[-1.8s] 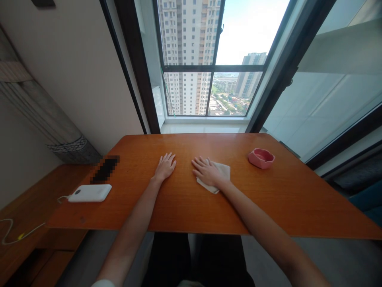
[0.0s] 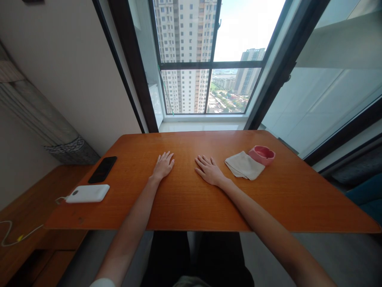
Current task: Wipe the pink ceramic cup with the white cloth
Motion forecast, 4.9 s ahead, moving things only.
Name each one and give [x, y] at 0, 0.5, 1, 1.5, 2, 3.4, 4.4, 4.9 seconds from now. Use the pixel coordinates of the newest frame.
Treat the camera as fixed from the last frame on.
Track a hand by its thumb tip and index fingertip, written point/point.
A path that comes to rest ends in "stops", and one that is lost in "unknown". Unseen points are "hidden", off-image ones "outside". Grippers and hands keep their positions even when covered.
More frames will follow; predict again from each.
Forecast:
pink ceramic cup: [263, 155] [263, 155] [263, 155] [263, 155] [260, 155] [198, 162] stops
white cloth: [245, 166] [250, 167] [212, 178] [195, 197] stops
right hand: [195, 169]/[195, 159] [227, 153]/[229, 147] [192, 182]/[190, 170] [215, 158]/[212, 146] [274, 148]/[269, 146] [213, 149]/[208, 146] [232, 154]/[236, 150] [232, 155]/[236, 151]

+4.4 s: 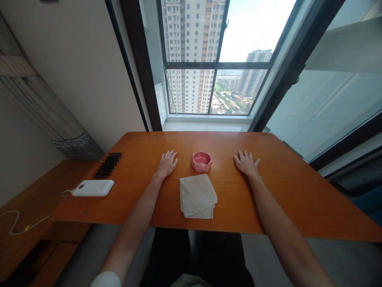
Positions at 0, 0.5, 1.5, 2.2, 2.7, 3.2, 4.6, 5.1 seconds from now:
pink ceramic cup: [201, 162] [201, 162] [202, 160] [204, 180] [212, 206] [202, 207] [213, 182] [200, 166]
white cloth: [198, 196] [198, 196] [207, 214] [218, 180] [237, 198] [227, 220] [224, 192] [207, 174]
left hand: [179, 161]/[177, 154] [176, 159]/[177, 154] [209, 171]/[194, 151] [220, 203]/[198, 163] [222, 238]/[204, 203] unknown
right hand: [235, 155]/[240, 151] [236, 156]/[240, 152] [218, 224]/[207, 213] [212, 192]/[213, 195] [221, 195]/[219, 209] [215, 212]/[211, 226] [219, 167]/[216, 174] [205, 151]/[203, 159]

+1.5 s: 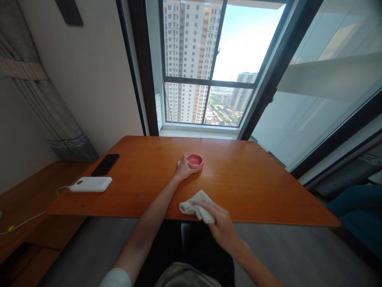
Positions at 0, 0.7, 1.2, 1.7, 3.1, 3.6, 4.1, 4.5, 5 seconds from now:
pink ceramic cup: [195, 162] [196, 175] [202, 193] [193, 196] [204, 179] [193, 167] [191, 166] [192, 165] [193, 169]
white cloth: [198, 206] [208, 175] [222, 187] [214, 205] [213, 188] [199, 174] [197, 174] [198, 176] [204, 163]
left hand: [201, 171]/[188, 153] [209, 192]/[191, 159] [208, 213]/[195, 185] unknown
right hand: [206, 211]/[197, 202] [202, 181]/[202, 184] [208, 179]/[206, 191] [203, 193]/[200, 207] [208, 164]/[206, 170] [198, 152]/[196, 159] [198, 151]/[194, 161] stops

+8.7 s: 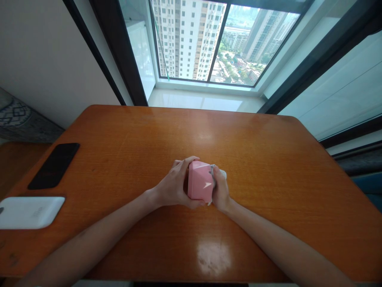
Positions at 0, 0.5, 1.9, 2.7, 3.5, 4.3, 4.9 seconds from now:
white cloth: [221, 175] [222, 172] [221, 174] [216, 184] [217, 176] [218, 176] [218, 170]
left hand: [203, 207]/[198, 160] [203, 210]/[205, 168] [206, 204]/[203, 162] [202, 201]/[200, 158] [201, 197]/[203, 160] [196, 191]/[203, 161] [203, 196]/[203, 161]
right hand: [214, 165]/[205, 183] [212, 162]/[204, 179] [212, 165]/[205, 182] [202, 182]/[207, 199] [216, 154]/[208, 170] stops

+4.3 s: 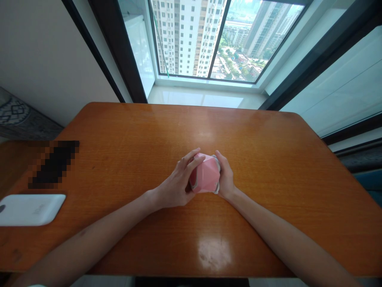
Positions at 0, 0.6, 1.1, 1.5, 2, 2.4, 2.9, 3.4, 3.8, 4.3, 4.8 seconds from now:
left hand: [197, 188]/[204, 157] [203, 193]/[204, 157] [207, 202]/[200, 154] [207, 198]/[198, 157] [206, 203]/[198, 151] [202, 192]/[204, 158] [206, 201]/[201, 155] [206, 199]/[197, 151] [202, 195]/[203, 158] [206, 201]/[203, 155] [206, 207]/[199, 153]
right hand: [216, 150]/[208, 166] [218, 150]/[209, 167] [219, 151]/[213, 171] [218, 154]/[210, 171] [216, 155]/[208, 173] [216, 154]/[207, 170] [216, 156]/[207, 173] [212, 159]/[204, 174] [213, 156]/[208, 175] [214, 156]/[206, 174] [210, 160]/[204, 177]

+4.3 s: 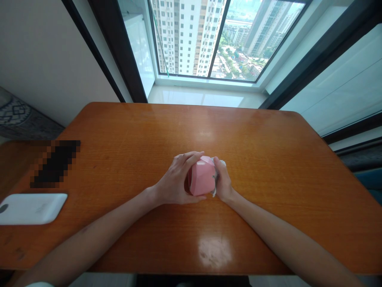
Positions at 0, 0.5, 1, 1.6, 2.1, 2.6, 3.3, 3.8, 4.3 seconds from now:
left hand: [206, 200]/[203, 155] [206, 206]/[198, 153] [200, 194]/[204, 157] [203, 209]/[199, 153] [201, 200]/[204, 163] [202, 205]/[199, 156] [205, 199]/[199, 158] [206, 197]/[198, 155] [200, 199]/[204, 166]
right hand: [214, 155]/[206, 173] [210, 159]/[204, 176] [211, 156]/[204, 171] [210, 161]/[207, 179] [212, 159]/[206, 176] [210, 161]/[204, 177] [209, 165]/[202, 177] [207, 163]/[203, 177] [209, 161]/[206, 176]

